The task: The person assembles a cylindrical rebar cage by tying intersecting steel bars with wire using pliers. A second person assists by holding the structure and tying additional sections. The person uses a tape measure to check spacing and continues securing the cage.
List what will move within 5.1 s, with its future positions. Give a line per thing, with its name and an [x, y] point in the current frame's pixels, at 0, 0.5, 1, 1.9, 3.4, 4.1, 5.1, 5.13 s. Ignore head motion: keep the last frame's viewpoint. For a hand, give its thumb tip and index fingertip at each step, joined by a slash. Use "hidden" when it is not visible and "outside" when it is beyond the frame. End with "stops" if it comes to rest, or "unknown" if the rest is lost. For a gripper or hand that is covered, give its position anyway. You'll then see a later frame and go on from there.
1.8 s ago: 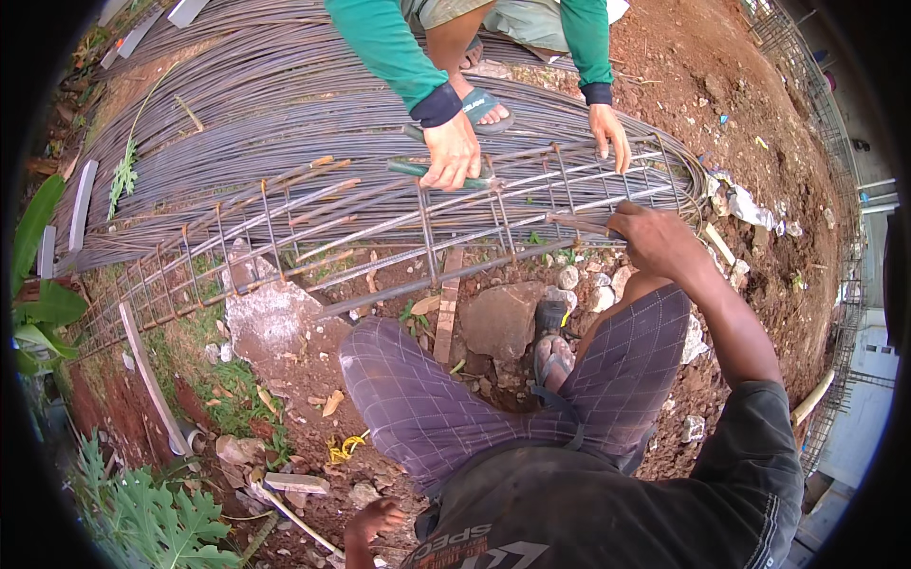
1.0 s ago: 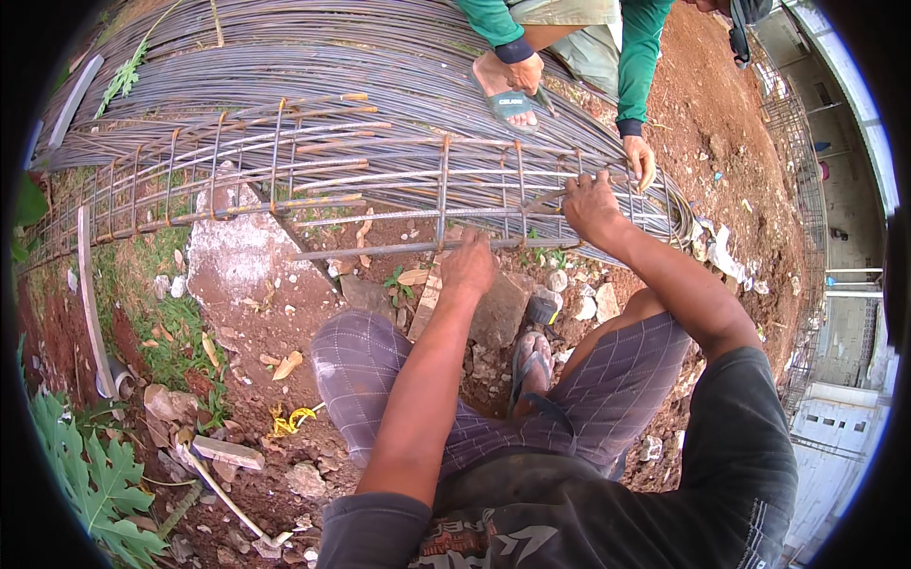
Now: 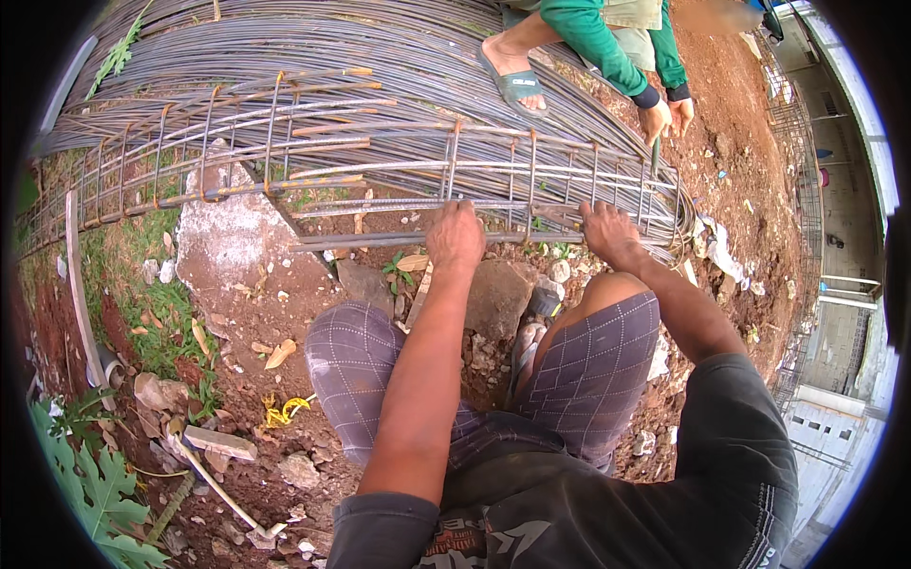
dark steel pliers: [572, 219] [554, 231] [575, 212] [502, 165] [504, 179] [492, 180] [490, 268] [484, 266]
left hand: [479, 229]/[464, 211] [434, 234]/[417, 197] [428, 237]/[413, 197] [436, 221]/[427, 199] [419, 199]/[424, 200] [418, 191]/[426, 196] [422, 203]/[426, 205] [422, 204]/[426, 206]
right hand: [591, 223]/[593, 215] [558, 257]/[564, 245] [596, 223]/[594, 214] [498, 202]/[494, 175] [505, 231]/[493, 196] [509, 234]/[469, 193] [487, 271]/[498, 277] [487, 273]/[497, 279]

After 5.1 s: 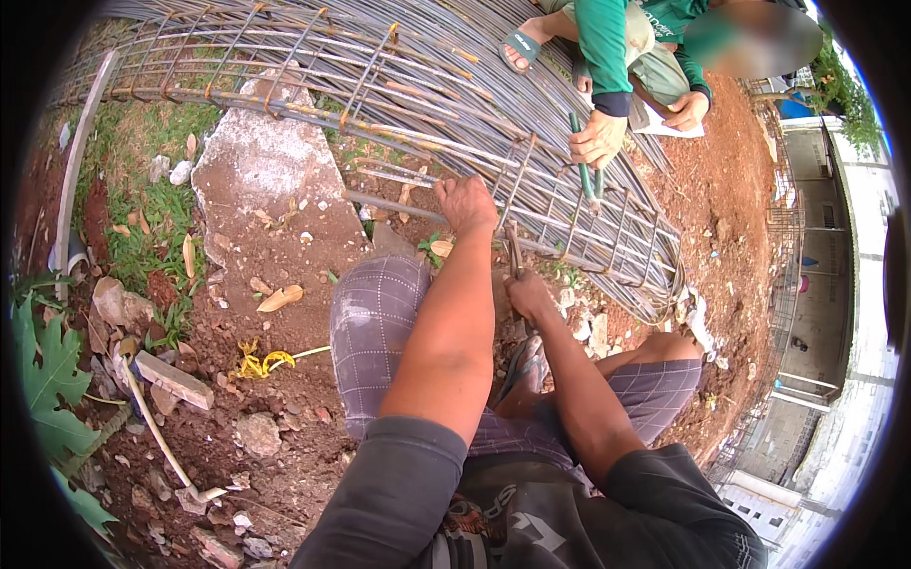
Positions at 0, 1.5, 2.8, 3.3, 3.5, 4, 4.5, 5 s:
dark steel pliers: [515, 265] [506, 280] [542, 236] [544, 229] [554, 199] [555, 170] [549, 177] [562, 193]
right hand: [518, 272]/[522, 281] [495, 269]/[499, 282] [549, 236]/[555, 242] [562, 235]/[565, 226] [571, 205]/[576, 188] [566, 181]/[574, 156] [561, 183]/[569, 173] [569, 207]/[573, 205]

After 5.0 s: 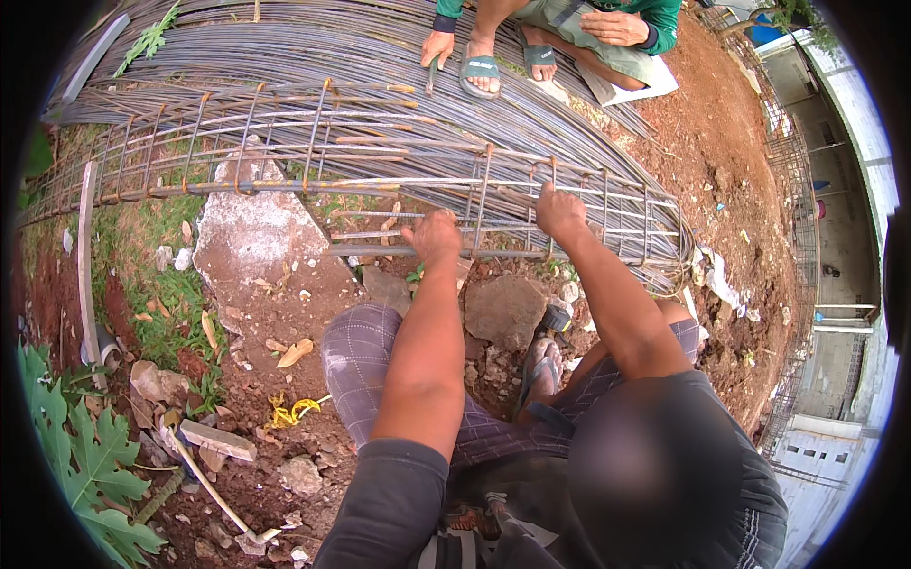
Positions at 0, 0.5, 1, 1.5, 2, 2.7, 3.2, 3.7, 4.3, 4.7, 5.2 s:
long rebar cage: [481, 196] [481, 196] [481, 196] [481, 196] [481, 196] [481, 196] [479, 196] [461, 195] [476, 194] [500, 183] [481, 169]
dark steel pliers: [538, 198] [506, 312] [476, 303] [510, 295] [523, 281] [516, 225] [529, 274] [563, 284] [608, 266] [640, 245] [679, 257]
left hand: [449, 229]/[449, 224] [444, 229]/[444, 226] [451, 220]/[449, 218] [487, 258]/[498, 267] [496, 246]/[508, 251] [513, 241]/[521, 247] [450, 260]/[445, 255] [457, 240]/[445, 247] [443, 238]/[440, 240] [452, 209]/[456, 214] [455, 157]/[456, 162]
right hand: [548, 210]/[553, 206] [496, 314]/[490, 316] [466, 297]/[460, 310] [489, 289]/[497, 300] [554, 302]/[539, 260] [550, 209]/[536, 206] [545, 292]/[538, 296] [587, 319]/[581, 301] [626, 261]/[620, 259] [653, 243]/[647, 240] [674, 253]/[668, 244]

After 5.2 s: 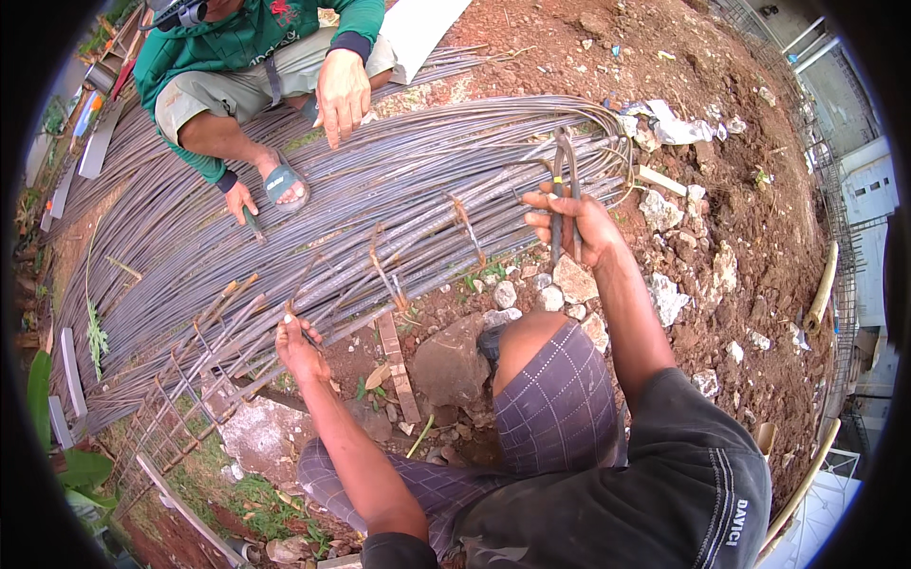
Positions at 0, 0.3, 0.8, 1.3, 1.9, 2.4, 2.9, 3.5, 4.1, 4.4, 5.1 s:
long rebar cage: [327, 284] [324, 283] [307, 274] [298, 269] [302, 271] [302, 272] [305, 266] [303, 293] [334, 298] [336, 309] [341, 303]
dark steel pliers: [565, 192] [624, 223] [578, 233] [574, 229] [586, 204] [564, 212] [580, 184] [551, 239] [623, 184] [614, 174] [632, 223]
left hand: [288, 315]/[295, 314] [283, 308]/[289, 308] [267, 281]/[276, 279] [266, 265]/[276, 269] [265, 270]/[278, 271] [266, 268]/[280, 268] [270, 269]/[281, 268] [274, 293]/[286, 288] [296, 343]/[311, 342] [305, 353]/[321, 356] [308, 350]/[324, 353]
right hand: [552, 197]/[545, 186] [604, 246]/[607, 237] [583, 253]/[589, 231] [590, 247]/[573, 233] [596, 209]/[580, 209] [558, 230]/[565, 226] [589, 200]/[586, 195] [561, 262]/[560, 252] [651, 182]/[646, 175] [631, 182]/[624, 172] [640, 226]/[635, 211]

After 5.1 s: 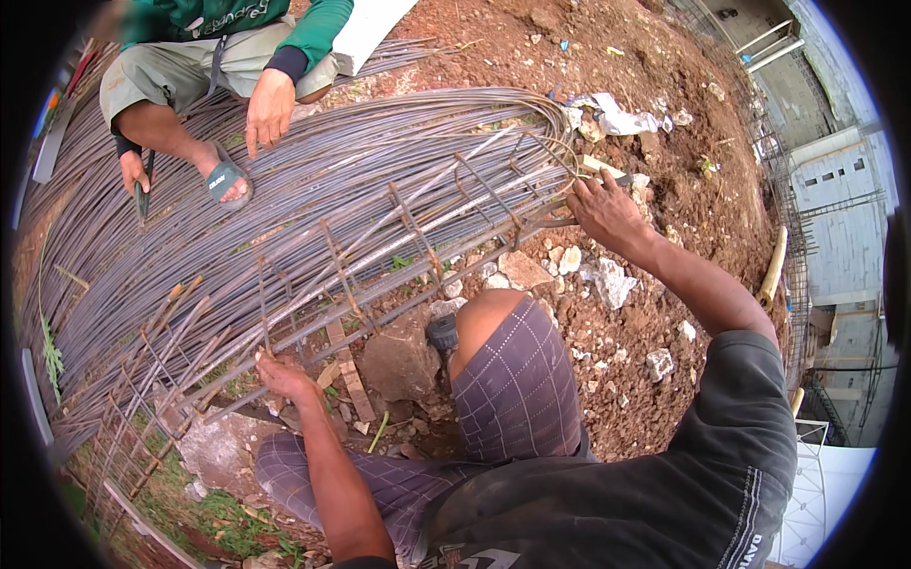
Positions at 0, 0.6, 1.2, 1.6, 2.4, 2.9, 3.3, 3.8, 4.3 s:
long rebar cage: [285, 304] [287, 301] [278, 303] [281, 295] [283, 297] [272, 285] [265, 311] [308, 273] [306, 269]
dark steel pliers: [575, 208] [543, 284] [545, 272] [546, 265] [545, 256] [524, 193] [575, 163] [530, 135] [521, 246]
left hand: [254, 354]/[271, 356] [279, 353]/[284, 357] [267, 354]/[279, 358] [266, 352]/[280, 357] [268, 356]/[282, 357] [238, 316]/[258, 319] [207, 302]/[249, 312] [257, 228]/[278, 243] [286, 222]/[267, 216]
right hand: [583, 210]/[578, 196] [554, 301]/[562, 295] [504, 315]/[506, 313] [563, 278]/[565, 272] [523, 273]/[525, 263] [513, 197]/[514, 191] [564, 155]/[559, 156] [517, 130]/[519, 139] [517, 253]/[509, 248]

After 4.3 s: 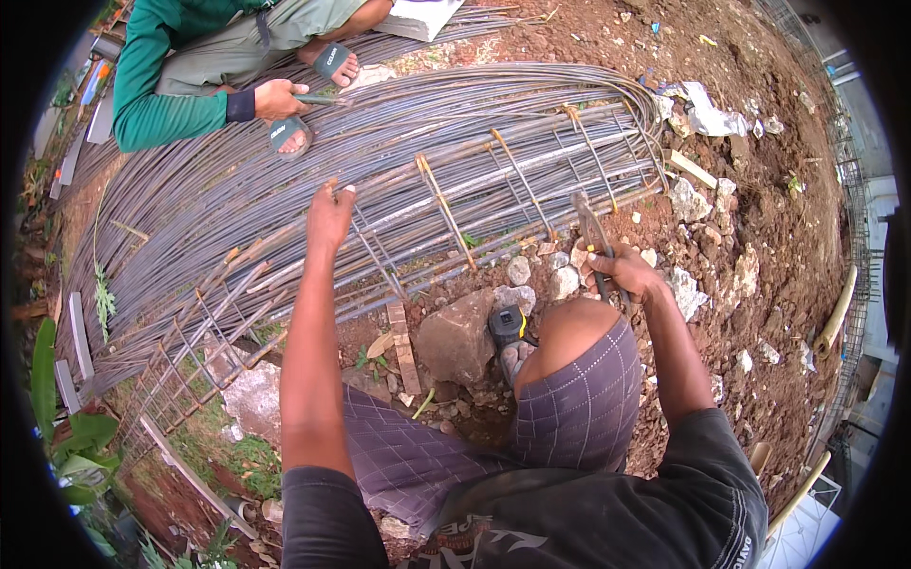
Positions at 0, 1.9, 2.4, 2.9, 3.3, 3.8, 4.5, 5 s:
long rebar cage: [367, 242] [385, 235] [369, 236] stops
dark steel pliers: [596, 245] [490, 156] [501, 187] [481, 186] [416, 227] [414, 242] [383, 210] [374, 207]
left hand: [350, 193]/[331, 184] [401, 253]/[395, 248] [380, 250]/[379, 246] [364, 263]/[351, 248] [392, 276]/[362, 264] [367, 262]/[420, 222] [403, 255]/[412, 253] [411, 260]/[410, 263]
right hand: [591, 253]/[584, 244] [489, 163]/[488, 143] [514, 197]/[522, 185] [502, 198]/[503, 186] [438, 221]/[430, 209] [421, 261]/[431, 257] [393, 226]/[388, 201] [390, 228]/[384, 203]

